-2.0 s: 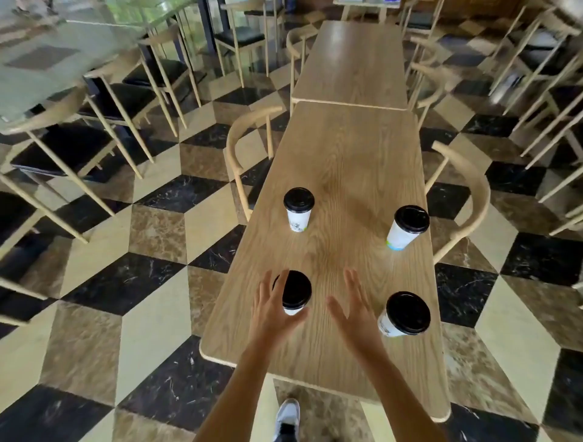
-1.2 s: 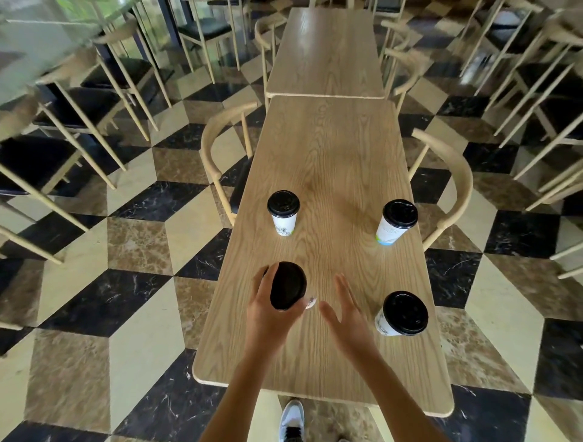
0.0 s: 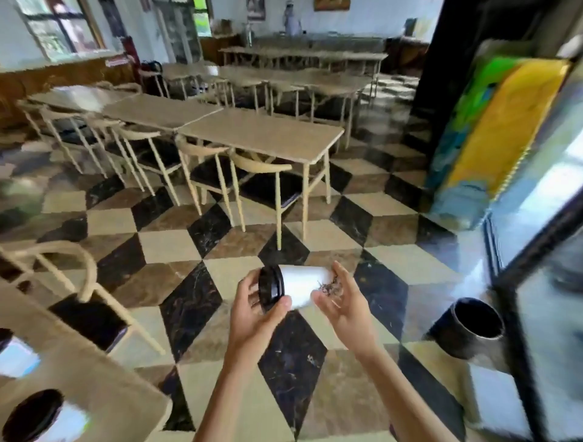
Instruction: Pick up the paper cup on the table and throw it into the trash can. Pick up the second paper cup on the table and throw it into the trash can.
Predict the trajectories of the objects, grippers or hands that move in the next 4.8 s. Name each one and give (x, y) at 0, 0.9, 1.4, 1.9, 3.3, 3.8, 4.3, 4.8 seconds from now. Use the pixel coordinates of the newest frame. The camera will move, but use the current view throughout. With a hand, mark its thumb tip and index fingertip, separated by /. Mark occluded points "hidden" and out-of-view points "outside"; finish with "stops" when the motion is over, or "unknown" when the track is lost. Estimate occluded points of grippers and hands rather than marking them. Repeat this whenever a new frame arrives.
white paper cup with black lid: (299, 286) (541, 231) (554, 240) (502, 304) (554, 206) hidden hidden hidden
left hand: (290, 302)/(268, 271) (529, 230)/(515, 211) (550, 235)/(536, 223) (508, 287)/(497, 280) (546, 169)/(533, 160) (549, 106)/(533, 89) (460, 131)/(442, 115) (319, 225)/(284, 218)
right hand: (312, 290)/(333, 261) (546, 240)/(578, 239) (562, 246)/outside (515, 300)/(528, 304) (572, 178)/outside (582, 107)/outside (483, 118)/(477, 103) (332, 186)/(305, 166)

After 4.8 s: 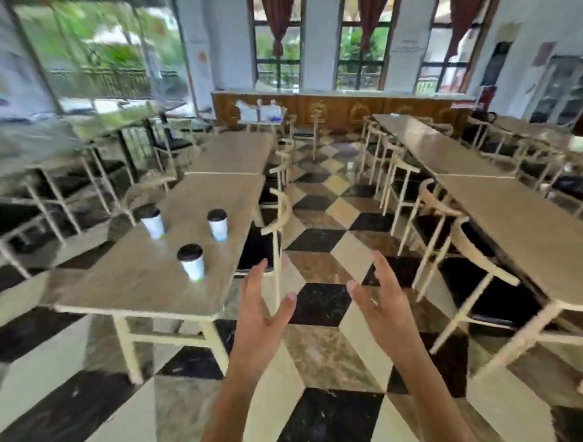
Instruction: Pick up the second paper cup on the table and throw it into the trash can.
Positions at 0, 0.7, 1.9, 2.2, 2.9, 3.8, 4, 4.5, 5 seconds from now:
white paper cup with black lid: (192, 262) (192, 262) (190, 246) (199, 236) (302, 264) outside hidden outside outside
left hand: (294, 292)/(273, 257) (169, 251)/(151, 237) (188, 233)/(178, 231) (188, 220)/(185, 220) (292, 252)/(299, 244) unknown
right hand: (352, 281)/(371, 249) (200, 237)/(213, 223) (203, 238)/(214, 235) (209, 230)/(220, 227) (305, 264)/(328, 268) unknown

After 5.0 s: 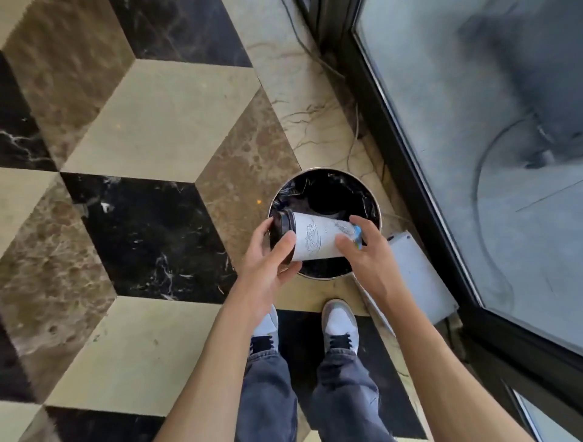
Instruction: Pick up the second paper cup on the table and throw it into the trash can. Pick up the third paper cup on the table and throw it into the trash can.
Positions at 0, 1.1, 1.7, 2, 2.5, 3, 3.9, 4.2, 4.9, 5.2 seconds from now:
white paper cup with black lid: (314, 237) (299, 225) stops

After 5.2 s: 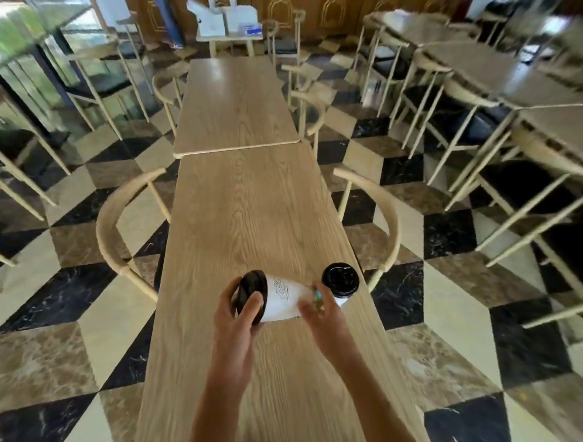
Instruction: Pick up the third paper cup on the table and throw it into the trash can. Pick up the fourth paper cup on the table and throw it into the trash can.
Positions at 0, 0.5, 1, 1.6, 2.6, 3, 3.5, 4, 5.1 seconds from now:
white paper cup with black lid: (276, 297) outside hidden hidden outside outside outside outside hidden
left hand: (261, 294)/(247, 277) outside unknown
right hand: (300, 301)/(309, 281) outside unknown

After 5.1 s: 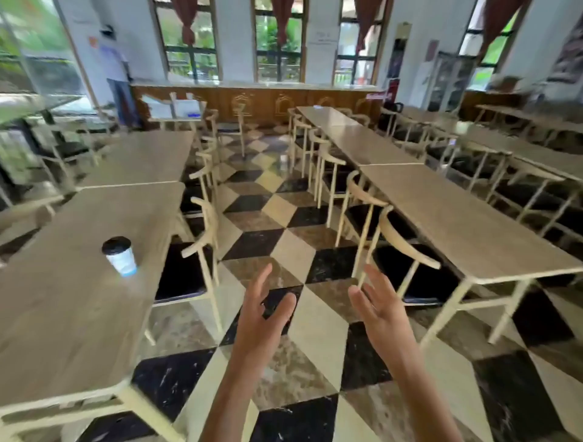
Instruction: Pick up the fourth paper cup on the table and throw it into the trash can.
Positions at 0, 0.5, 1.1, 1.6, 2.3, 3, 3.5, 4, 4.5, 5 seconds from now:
white paper cup with black lid: (120, 256) (120, 256) (120, 256) (121, 252) (122, 247) (175, 245) (333, 328) outside outside outside
left hand: (293, 293)/(274, 261) (79, 266)/(60, 254) (106, 240)/(89, 233) (123, 240)/(106, 233) (108, 227)/(97, 231) (149, 235)/(147, 229) (299, 304)/(316, 277) outside unknown
right hand: (351, 287)/(359, 259) (134, 244)/(148, 228) (126, 222)/(135, 216) (125, 231)/(138, 230) (132, 229)/(141, 226) (173, 231)/(191, 227) (336, 333)/(370, 335) outside unknown

